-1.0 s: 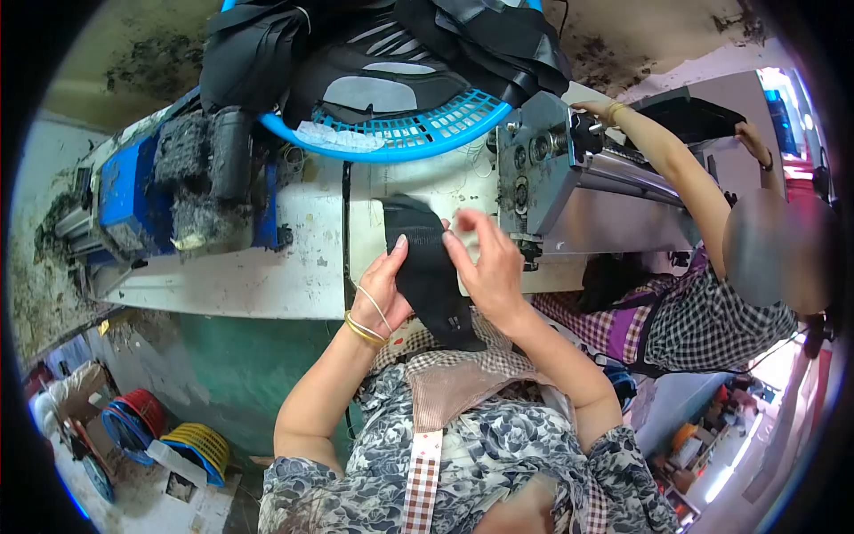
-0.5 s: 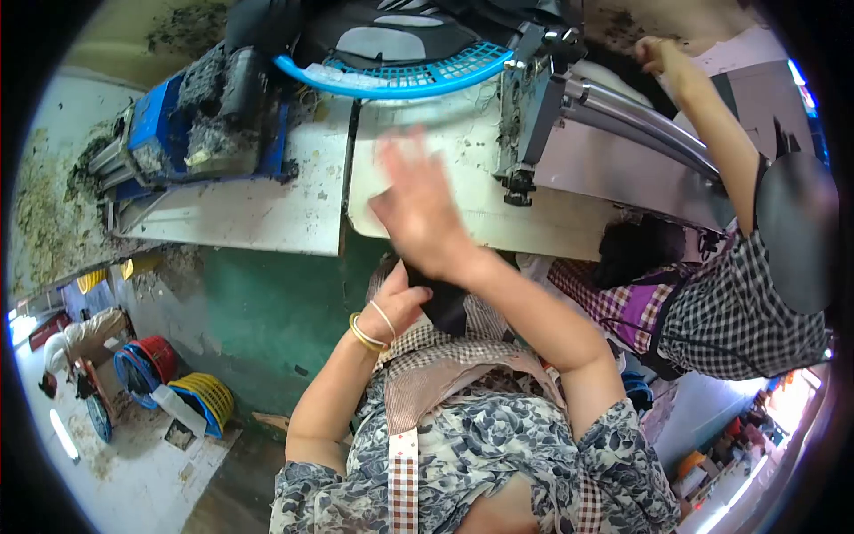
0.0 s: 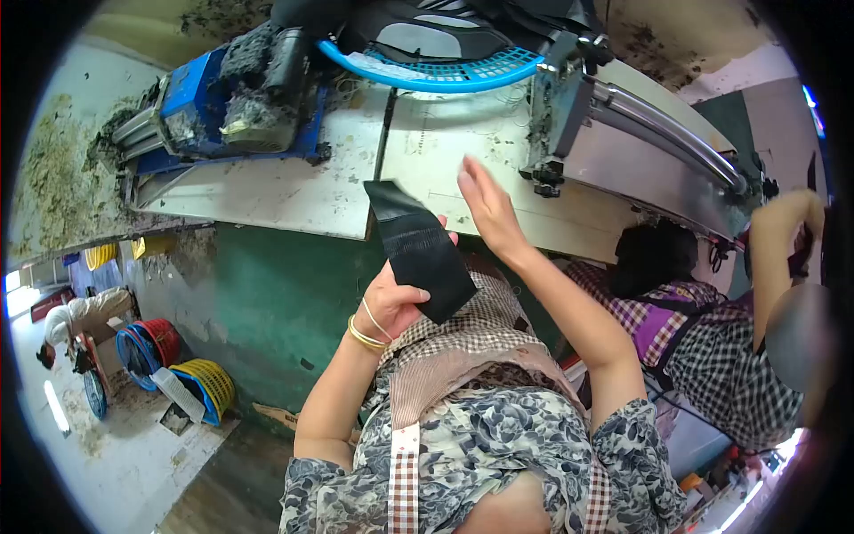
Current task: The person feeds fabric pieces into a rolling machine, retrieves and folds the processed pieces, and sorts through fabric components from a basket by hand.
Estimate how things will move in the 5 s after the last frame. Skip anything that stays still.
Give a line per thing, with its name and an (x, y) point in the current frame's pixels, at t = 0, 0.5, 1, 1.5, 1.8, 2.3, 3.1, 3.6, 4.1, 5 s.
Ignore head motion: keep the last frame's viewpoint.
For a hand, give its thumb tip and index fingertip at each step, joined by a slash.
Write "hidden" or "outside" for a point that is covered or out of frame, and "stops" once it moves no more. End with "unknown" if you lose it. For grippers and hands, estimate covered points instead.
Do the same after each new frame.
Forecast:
black fabric strip: (419, 251) (367, 201) (355, 175) (364, 150) stops
bundle of black fabric pieces: (534, 13) (534, 13) (534, 13) outside (530, 20) (531, 26) (546, 31) (527, 42) outside (241, 238)
left hand: (428, 303)/(438, 227) (332, 199)/(373, 182) (319, 150)/(329, 132) (388, 103)/(381, 92) (473, 4)/(457, 11) (518, 6)/(504, 7) outside (493, 10)/(443, 1) (471, 7)/outside (203, 233)/(226, 217)
right hand: (459, 177)/(477, 149) (379, 232)/(378, 203) (373, 173)/(375, 166) outside outside outside outside outside outside (422, 123)/(430, 121)

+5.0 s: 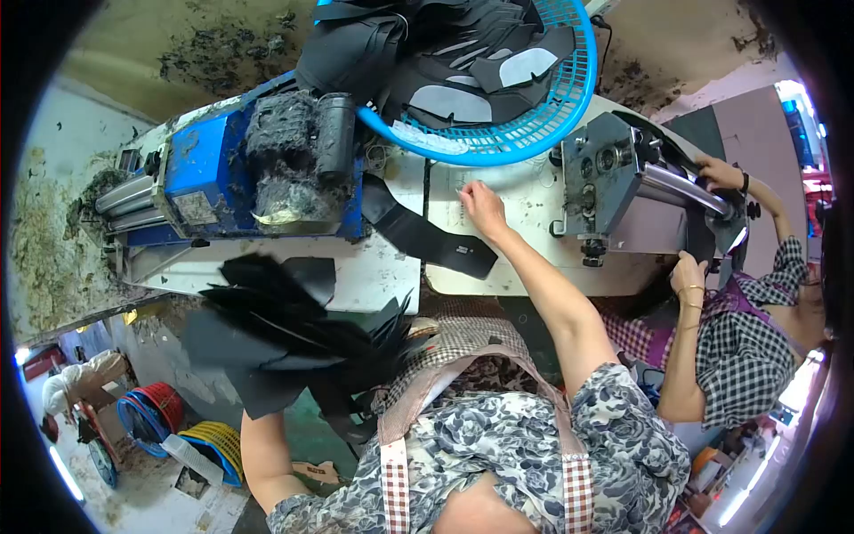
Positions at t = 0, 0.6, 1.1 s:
bundle of black fabric pieces: (300, 340) (374, 347) (339, 328)
left hand: (271, 354)/(291, 330) (347, 342)/(357, 319) (300, 315)/(314, 309)
right hand: (460, 194)/(466, 191) (446, 266)/(412, 285) (394, 381)/(382, 351)

